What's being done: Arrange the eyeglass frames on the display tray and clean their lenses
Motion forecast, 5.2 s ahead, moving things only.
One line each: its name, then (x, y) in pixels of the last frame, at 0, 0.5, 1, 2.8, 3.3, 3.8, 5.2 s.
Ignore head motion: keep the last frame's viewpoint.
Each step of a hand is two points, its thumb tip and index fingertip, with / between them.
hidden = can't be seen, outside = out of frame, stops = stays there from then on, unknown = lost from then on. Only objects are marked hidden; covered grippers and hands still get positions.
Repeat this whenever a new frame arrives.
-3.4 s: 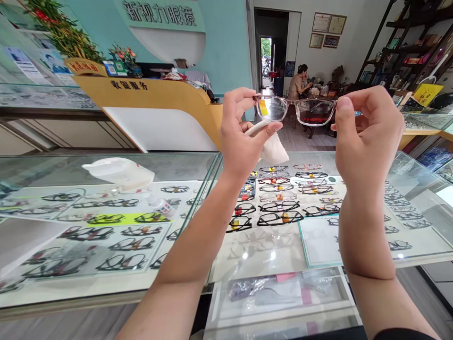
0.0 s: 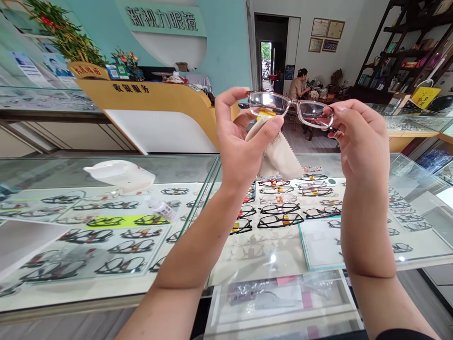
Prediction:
clear-framed eyeglasses: (293, 108) (286, 110) (283, 139) (313, 191) hidden hidden hidden
beige cleaning cloth: (279, 153) (263, 156) (254, 176) (222, 230) (226, 234) (232, 239) (257, 206)
left hand: (279, 123)/(250, 88) (265, 112)/(265, 99) (279, 116)/(283, 136) (240, 212)/(258, 203) unknown
right hand: (334, 108)/(325, 113) (335, 112)/(319, 108) (286, 142)/(278, 125) (323, 202)/(317, 201) (323, 191)/(317, 189) (325, 184)/(320, 185) (277, 183)/(270, 183)

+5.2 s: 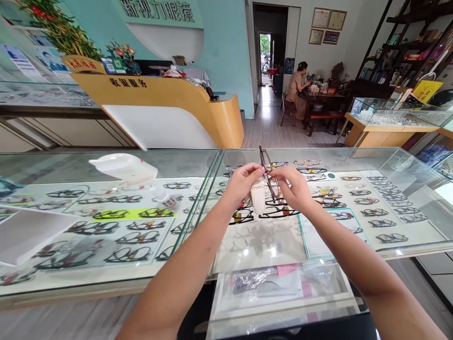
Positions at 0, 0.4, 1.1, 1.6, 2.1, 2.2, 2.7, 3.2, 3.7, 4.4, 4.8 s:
thin dark red eyeglasses: (268, 175) (270, 176) (288, 173) (292, 162) (287, 168) (287, 169) (297, 158) (311, 148) (311, 147) (312, 146) (303, 152)
beige cleaning cloth: (258, 195) (260, 197) (234, 195) (256, 200) hidden hidden hidden (235, 200) (233, 195) stops
small spray bottle: (166, 200) (166, 200) (166, 200) (166, 200) (166, 200) (166, 200) (166, 200) (166, 200) (166, 200) (185, 172) (252, 166)
left hand: (270, 168)/(263, 173) (273, 172)/(266, 175) (254, 160)/(244, 172) (270, 177)/(272, 162) (270, 180)/(274, 166) (270, 179)/(272, 166) (268, 175)/(265, 169) (251, 173)/(245, 177) (214, 164)/(212, 159) (204, 171)/(193, 169) (244, 140)/(254, 169)
right hand: (277, 175)/(270, 175) (271, 176)/(273, 178) (290, 172)/(291, 176) (293, 163)/(292, 162) (290, 169)/(285, 167) (290, 169)/(284, 167) (298, 157)/(296, 159) (312, 145)/(308, 151) (313, 147)/(311, 150) (316, 145)/(312, 149) (306, 152)/(303, 156)

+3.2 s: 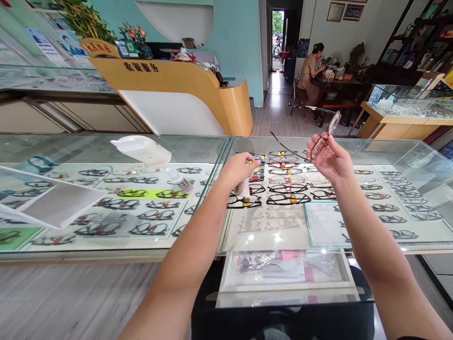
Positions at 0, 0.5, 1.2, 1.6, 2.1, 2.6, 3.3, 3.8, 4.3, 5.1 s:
thin dark red eyeglasses: (324, 136) (325, 135) (326, 133) (315, 140) (286, 157) (290, 154) (299, 148) stops
small spray bottle: (181, 181) (181, 181) (197, 155) (264, 151) (262, 159) (261, 157) (213, 153) (196, 151) (196, 152) (197, 156)
left hand: (260, 161)/(254, 164) (224, 149)/(222, 145) (215, 155)/(204, 153) (255, 124)/(264, 155) (269, 143)/(266, 165) (273, 147)/(265, 163) unknown
right hand: (325, 133)/(320, 139) (326, 135)/(324, 139) (330, 132)/(325, 137) (319, 139)/(315, 144) (287, 159)/(289, 163) (292, 154)/(293, 160) (300, 147)/(303, 155) stops

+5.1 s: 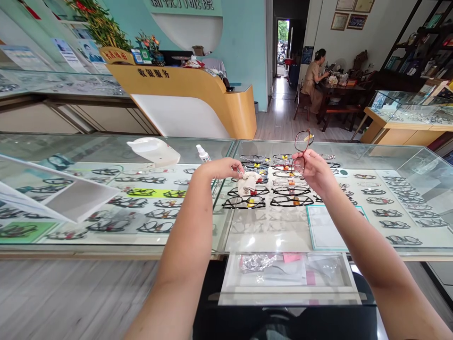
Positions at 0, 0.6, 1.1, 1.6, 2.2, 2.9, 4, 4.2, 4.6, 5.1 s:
thin dark red eyeglasses: (302, 153) (299, 155) (294, 159) (295, 158) (288, 171) (303, 154) (295, 157) (294, 158) (298, 157) (295, 158)
beige cleaning cloth: (248, 182) (257, 159) (273, 163) (280, 168) (279, 186) (287, 168) (292, 175) (294, 175) (296, 174) (292, 178)
left hand: (243, 178)/(241, 175) (251, 144)/(246, 143) (263, 144)/(260, 145) (264, 151)/(263, 153) (284, 175)/(280, 175) (289, 158)/(269, 165) (297, 164)/(288, 166) (301, 167)/(297, 173) (302, 173)/(297, 171) (302, 184)/(294, 179)
right hand: (304, 152)/(306, 160) (302, 154)/(303, 161) (299, 156)/(298, 163) (298, 158)/(297, 163) (291, 171)/(291, 174) (301, 151)/(301, 154) (295, 157)/(292, 161) (295, 158)/(292, 161) (299, 155)/(296, 160) (297, 159)/(297, 165)

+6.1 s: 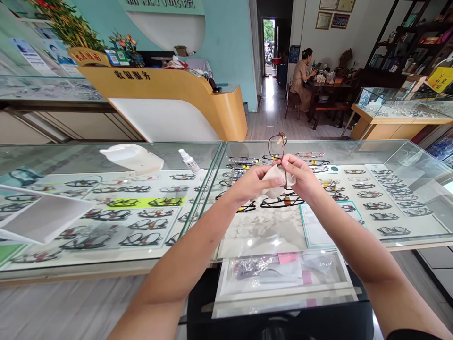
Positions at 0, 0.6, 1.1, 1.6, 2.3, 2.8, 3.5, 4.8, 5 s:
thin dark red eyeglasses: (280, 161) (280, 160) (277, 163) (282, 159) (281, 158) (278, 159) (279, 162) (272, 171) (273, 170)
beige cleaning cloth: (277, 179) (277, 180) (277, 186) (280, 180) (278, 179) (276, 181) (262, 172) stops
left hand: (287, 183)/(281, 181) (292, 183)/(284, 176) (283, 172)/(276, 185) (292, 182)/(285, 175) (284, 172)/(282, 177) (285, 169)/(279, 174) (256, 142)/(266, 158) (263, 153)/(261, 167) (268, 162)/(269, 160)
right hand: (282, 160)/(284, 166) (281, 161)/(283, 168) (280, 165)/(283, 170) (284, 160)/(284, 165) (283, 157)/(283, 162) (279, 161)/(280, 166) (280, 162)/(281, 167) (270, 173)/(270, 177) (274, 171)/(276, 174)

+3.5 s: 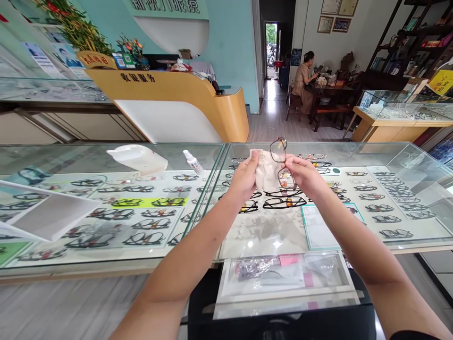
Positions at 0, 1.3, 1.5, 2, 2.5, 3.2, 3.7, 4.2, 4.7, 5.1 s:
thin dark red eyeglasses: (282, 163) (275, 173) (276, 171) (275, 172) (275, 175) (275, 172) (273, 174) (282, 162) (290, 156) (282, 167)
beige cleaning cloth: (265, 173) (265, 175) (266, 173) (267, 174) (265, 181) (268, 174) (264, 177) (270, 167) (255, 169) (259, 174)
left hand: (259, 144)/(269, 159) (267, 154)/(265, 168) (272, 163)/(272, 161) (282, 173)/(272, 169) (278, 167)/(259, 172) (280, 171)/(272, 163) (268, 153)/(263, 164) (263, 150)/(267, 153) (266, 154)/(253, 167) (284, 177)/(266, 152)
right hand: (284, 163)/(284, 168) (273, 174)/(273, 178) (277, 172)/(279, 175) (275, 173)/(275, 178) (275, 177)/(276, 182) (276, 172)/(278, 178) (273, 176)/(276, 182) (285, 161)/(285, 168) (292, 155)/(294, 162) (286, 168)/(290, 174)

